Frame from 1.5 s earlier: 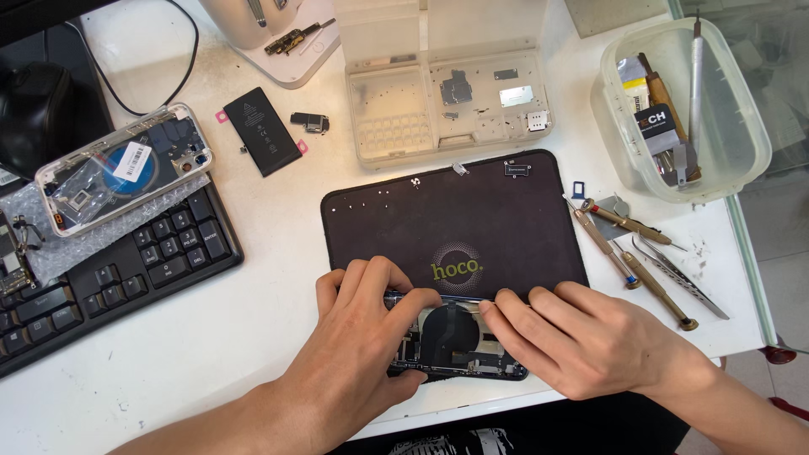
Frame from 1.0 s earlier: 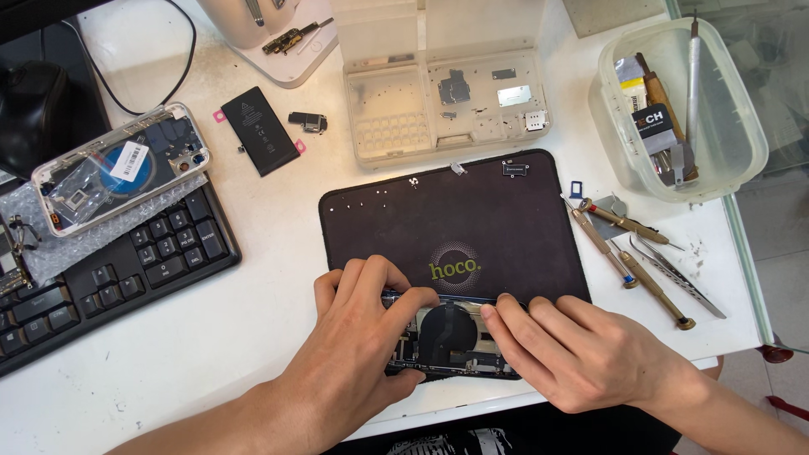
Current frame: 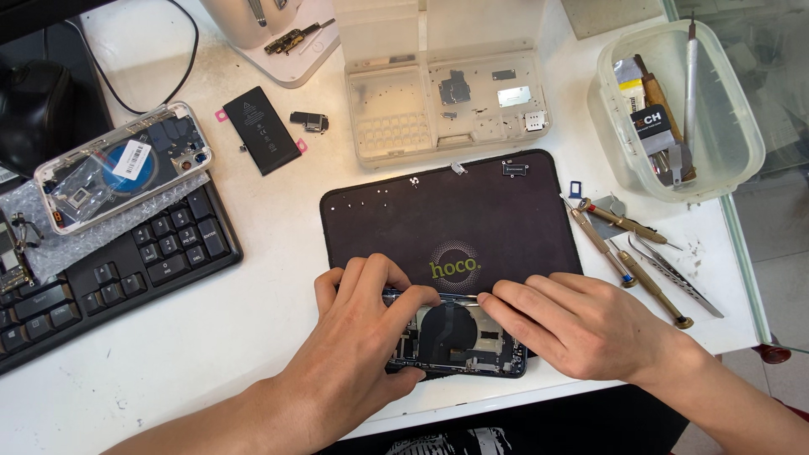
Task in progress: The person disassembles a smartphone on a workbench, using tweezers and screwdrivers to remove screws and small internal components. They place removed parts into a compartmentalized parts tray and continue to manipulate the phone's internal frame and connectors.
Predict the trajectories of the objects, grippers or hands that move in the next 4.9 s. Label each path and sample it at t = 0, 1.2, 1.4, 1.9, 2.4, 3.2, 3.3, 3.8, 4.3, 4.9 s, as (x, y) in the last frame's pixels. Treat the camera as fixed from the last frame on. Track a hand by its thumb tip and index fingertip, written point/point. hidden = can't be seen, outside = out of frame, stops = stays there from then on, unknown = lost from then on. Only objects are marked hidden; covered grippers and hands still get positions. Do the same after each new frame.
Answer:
curved metal tweezers: (471, 300) (473, 300) (474, 297) (476, 299) (477, 298) (480, 303) (479, 303) (480, 305) (481, 311) (490, 307)
right hand: (512, 320)/(489, 295) (514, 317)/(489, 293) (517, 310)/(490, 287) (521, 320)/(494, 297) (521, 310)/(491, 289) (519, 329)/(494, 299) (527, 326)/(498, 298) (522, 322)/(496, 297) (521, 336)/(498, 307) (541, 319)/(506, 294)

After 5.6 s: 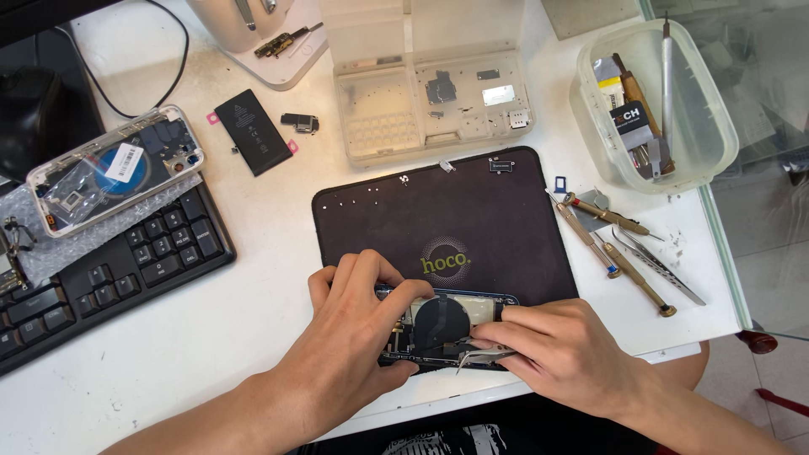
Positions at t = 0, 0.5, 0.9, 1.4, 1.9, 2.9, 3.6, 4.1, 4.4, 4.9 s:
blue phone chassis: (439, 327) (434, 325) (445, 327) (440, 328) (439, 346) (430, 327) stops
curved metal tweezers: (493, 353) (564, 310) (575, 264) (544, 266) (459, 310) (496, 210) (491, 201) (496, 204) (507, 208) (507, 208)
thin black strip: hidden hidden (506, 276) hidden hidden (259, 185) (253, 211) stops
white phone housing with barcode sticker: (116, 169) (116, 169) (116, 169) (116, 169) (116, 169) (116, 169) (91, 159) (129, 205) (139, 308) (126, 229)
left hand: (410, 373)/(428, 298) (402, 376)/(413, 269) (415, 378)/(402, 268) (432, 391)/(421, 258) (419, 329)/(419, 316) (225, 218)/(232, 203) (103, 215)/(48, 129) (135, 260)/(33, 148) (146, 355)/outside (156, 286)/outside
right hand: (490, 356)/(480, 330) (546, 319)/(544, 296) (545, 284)/(544, 290) (515, 295)/(512, 300) (450, 324)/(452, 295) (465, 214)/(460, 192) (460, 207)/(457, 185) (465, 209)/(463, 187) (469, 202)/(466, 185) (472, 206)/(471, 191)

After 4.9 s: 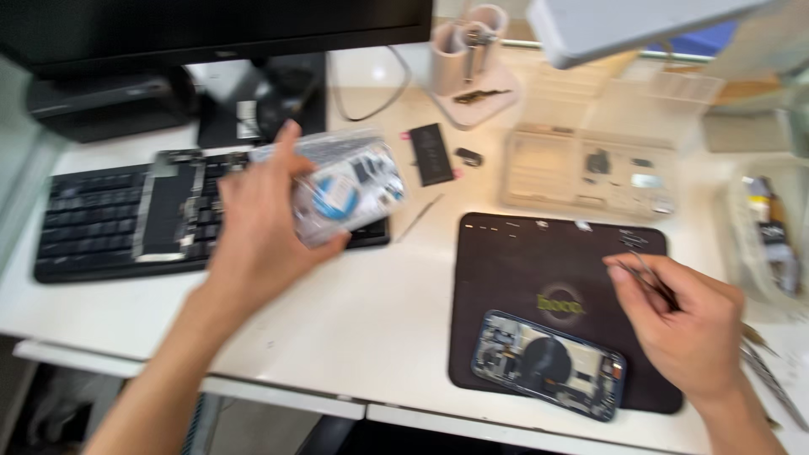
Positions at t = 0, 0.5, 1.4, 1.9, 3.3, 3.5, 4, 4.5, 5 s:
blue phone chassis: (549, 365) (549, 365) (551, 349) (554, 356) (623, 383) (628, 387) (620, 376) (604, 373) (602, 373)
curved metal tweezers: (654, 282) (732, 347) (698, 360) (705, 359) (724, 363) (727, 366) (662, 361) (646, 370) (628, 363)
white phone housing with barcode sticker: (339, 192) (337, 147) (345, 152) stops
left hand: (341, 241)/(289, 129) (340, 188)/(323, 96) (500, 378)/(562, 293) (513, 395)/(546, 296) (545, 348)/(625, 313) (565, 351)/(686, 307) (552, 361)/(634, 292) (547, 362)/(611, 284) (548, 364)/(608, 284)
right hand: (618, 269)/(620, 256) (697, 329)/(701, 308) (673, 350)/(691, 335) (682, 349)/(704, 328) (702, 357)/(714, 325) (707, 357)/(720, 336) (681, 385)/(672, 346) (662, 397)/(653, 358) (640, 392)/(632, 354)

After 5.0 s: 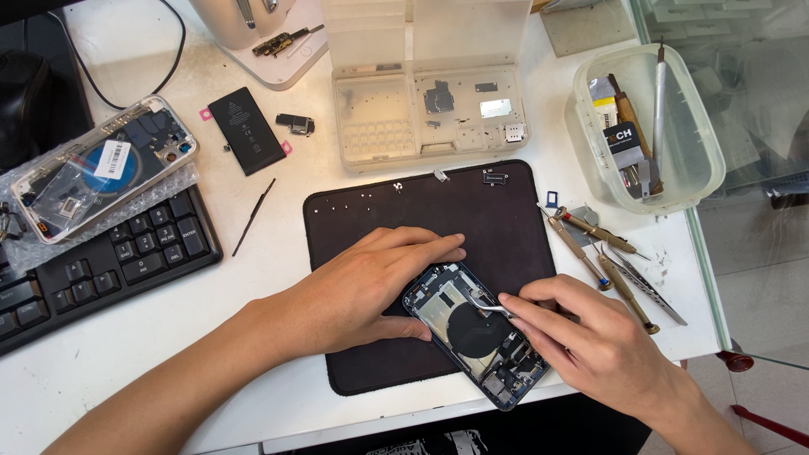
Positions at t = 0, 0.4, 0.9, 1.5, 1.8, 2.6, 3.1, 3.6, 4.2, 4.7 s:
curved metal tweezers: (503, 310) (495, 304) (492, 301) stops
right hand: (519, 333)/(504, 302) (511, 326)/(501, 294) (504, 329)/(497, 295) (503, 335)/(494, 298) (505, 335)/(499, 301) (501, 332)/(499, 297) (501, 329)/(498, 294) (508, 320)/(501, 290) (503, 327)/(502, 294) (503, 325)/(499, 291)

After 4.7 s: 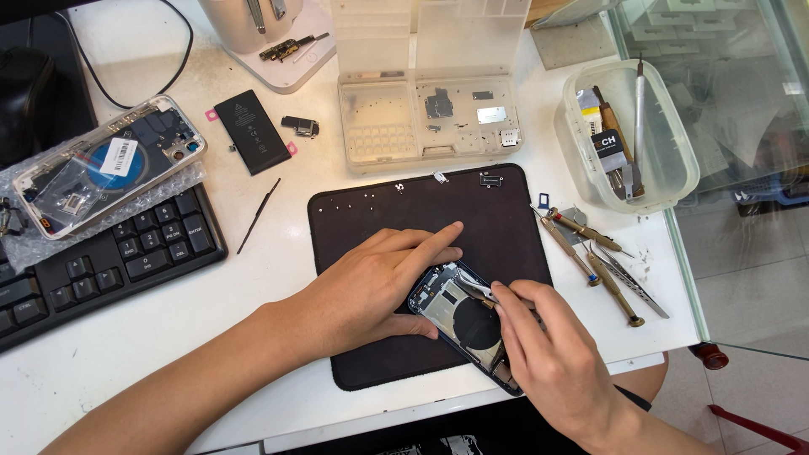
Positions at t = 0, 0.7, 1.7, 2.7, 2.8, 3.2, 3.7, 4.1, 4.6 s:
curved metal tweezers: (488, 294) (492, 289) (493, 288) (494, 288) (490, 294) (494, 286) (489, 296) (501, 311) (486, 302)
right hand: (501, 318)/(498, 286) (505, 310)/(502, 284) (504, 309)/(501, 283) (507, 306)/(504, 280) (503, 318)/(502, 286) (508, 306)/(504, 281) (503, 320)/(495, 287) (520, 335)/(513, 303) (501, 325)/(496, 294)

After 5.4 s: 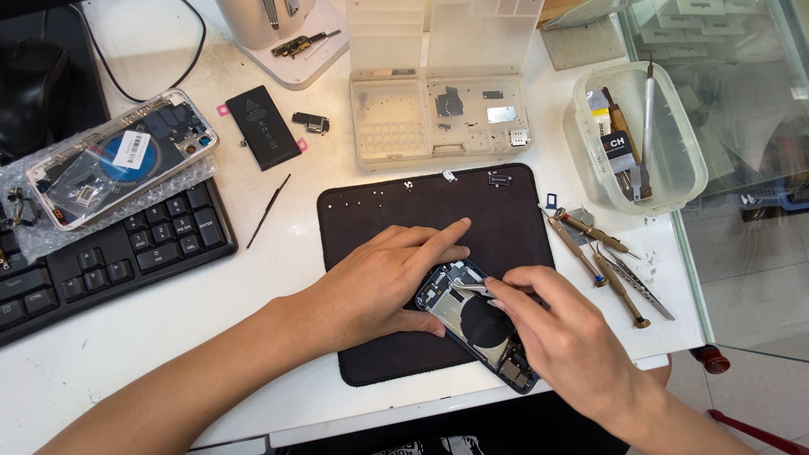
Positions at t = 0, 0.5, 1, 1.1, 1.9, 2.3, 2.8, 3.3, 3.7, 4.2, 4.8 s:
blue phone chassis: (484, 324) (483, 323) (481, 323) (482, 324) (483, 325) (481, 324) (482, 326) (469, 319) (473, 311) (477, 307) (514, 312)
curved metal tweezers: (488, 292) (488, 285) (486, 284) (487, 284) (488, 296) (487, 294) (505, 298) (583, 300) (584, 292) (585, 287) (603, 291)
left hand: (438, 340)/(466, 223) (436, 340)/(463, 224) (434, 340)/(462, 224) (435, 340)/(463, 224) (435, 339)/(463, 223) (435, 339)/(463, 222) (433, 340)/(464, 223) (431, 353)/(445, 263) (439, 357)/(438, 267) (437, 352)/(449, 265) (474, 370)/(469, 272)
right hand: (504, 316)/(490, 284) (520, 308)/(491, 276) (511, 302)/(489, 276) (510, 303)/(490, 275) (525, 313)/(491, 287) (529, 309)/(492, 281) (530, 314)/(500, 285) (576, 305)/(588, 279) (575, 293)/(587, 269) (580, 289)/(592, 266) (600, 343)/(594, 318)

